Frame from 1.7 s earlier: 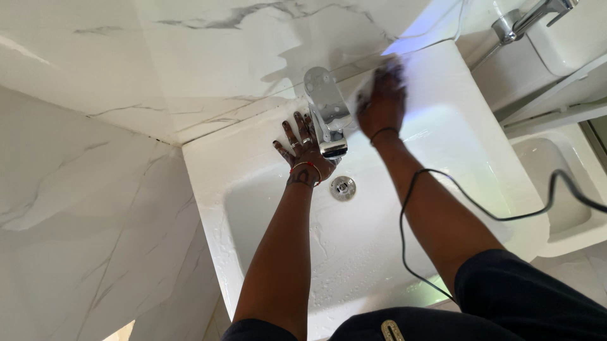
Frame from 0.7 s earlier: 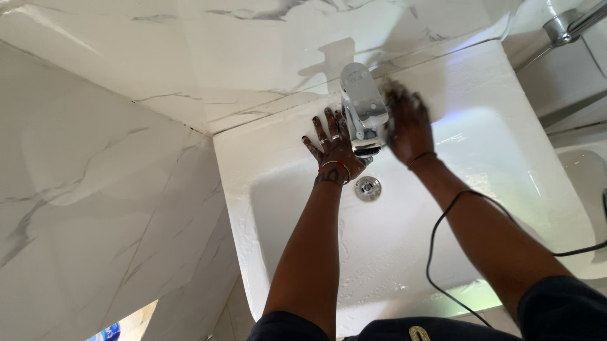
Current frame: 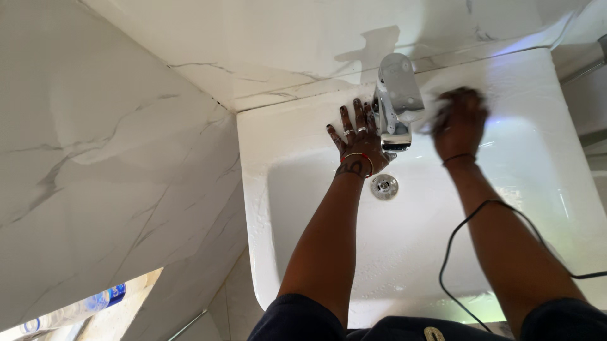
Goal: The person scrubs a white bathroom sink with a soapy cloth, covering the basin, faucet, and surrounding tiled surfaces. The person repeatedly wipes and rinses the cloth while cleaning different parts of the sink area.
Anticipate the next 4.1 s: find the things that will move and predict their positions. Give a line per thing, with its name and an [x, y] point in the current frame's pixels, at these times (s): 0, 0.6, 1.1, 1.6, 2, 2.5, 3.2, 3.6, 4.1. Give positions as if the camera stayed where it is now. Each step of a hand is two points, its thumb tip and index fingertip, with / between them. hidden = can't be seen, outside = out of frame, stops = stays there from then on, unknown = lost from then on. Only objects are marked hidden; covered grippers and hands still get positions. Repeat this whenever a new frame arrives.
soapy white cloth: [453, 106] [427, 108] [431, 91] [500, 71] [408, 96] [381, 49] [391, 54] [394, 119] [424, 127]
left hand: [392, 158]/[367, 105] [389, 156]/[364, 107] [391, 155]/[361, 108] [387, 154]/[354, 104] [384, 154]/[353, 103] [383, 155]/[352, 104] [385, 153]/[351, 103] [361, 136]/[354, 100] [377, 117]/[372, 106]
right hand: [446, 116]/[445, 100] [398, 127]/[404, 107] [406, 109]/[426, 84] [471, 75]/[498, 54] [407, 95]/[402, 83] [375, 68]/[376, 41] [396, 55]/[390, 33] [383, 125]/[396, 92] [407, 151]/[396, 132]

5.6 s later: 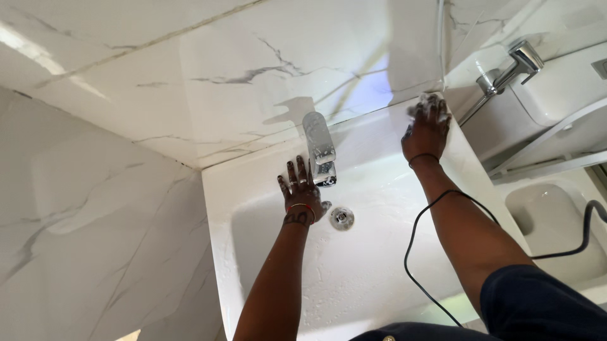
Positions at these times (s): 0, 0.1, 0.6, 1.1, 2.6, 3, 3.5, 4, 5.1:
soapy white cloth: [428, 105] [406, 115] [408, 104] [426, 119] [434, 100] [507, 214] [446, 117] [501, 186] hidden
left hand: [329, 204]/[308, 174] [329, 205]/[308, 178] [329, 203]/[307, 174] [331, 200]/[311, 166] [429, 172]/[423, 120] [432, 169]/[426, 117] [421, 162]/[422, 119] [470, 181]/[473, 137] [483, 227]/[452, 201]
right hand: [402, 127]/[409, 106] [381, 128]/[396, 106] [380, 123]/[399, 96] [413, 128]/[415, 106] [425, 121]/[439, 90] [492, 238]/[491, 206] [445, 137]/[446, 107] [499, 200]/[495, 176] [439, 135]/[444, 132]

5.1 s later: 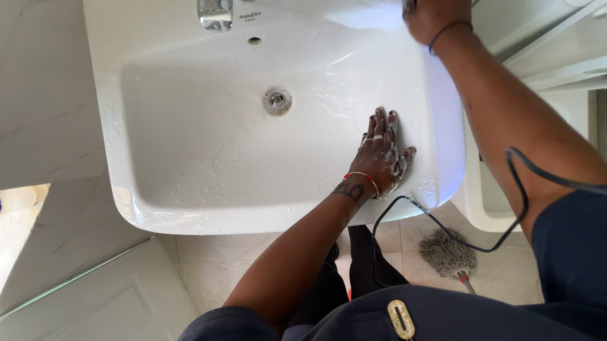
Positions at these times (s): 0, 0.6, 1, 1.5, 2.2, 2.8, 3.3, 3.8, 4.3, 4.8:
soapy white cloth: hidden [425, 173] outside [451, 153] [439, 92] outside [444, 59] [420, 151] [449, 132] [453, 151]
left hand: [411, 148]/[390, 111] [397, 170]/[380, 127] [395, 165]/[386, 116] [379, 52]/outside [359, 42]/outside [361, 45]/outside [375, 55]/outside [389, 138]/[400, 86] [321, 201]/[318, 162] [260, 223]/[252, 189]
right hand: [411, 17]/[418, 15] [420, 189]/[409, 164] outside [432, 170]/[434, 140] [421, 127]/[423, 90] [412, 13]/outside [431, 65]/[448, 38] [404, 182]/[400, 151] [428, 156]/[424, 134] [436, 171]/[430, 137]

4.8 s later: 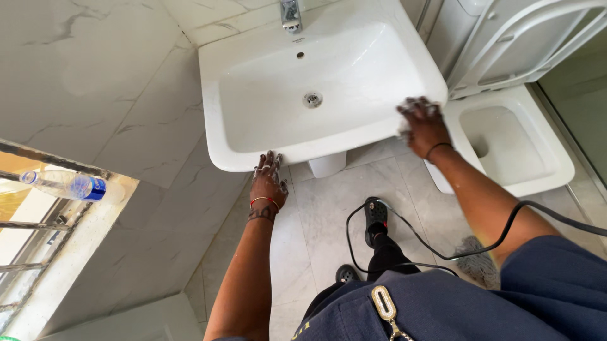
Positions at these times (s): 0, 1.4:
soapy white cloth: [414, 114] [199, 163]
left hand: [284, 181]/[279, 153] [222, 173]/[198, 171]
right hand: [407, 131]/[398, 107] [217, 176]/[197, 171]

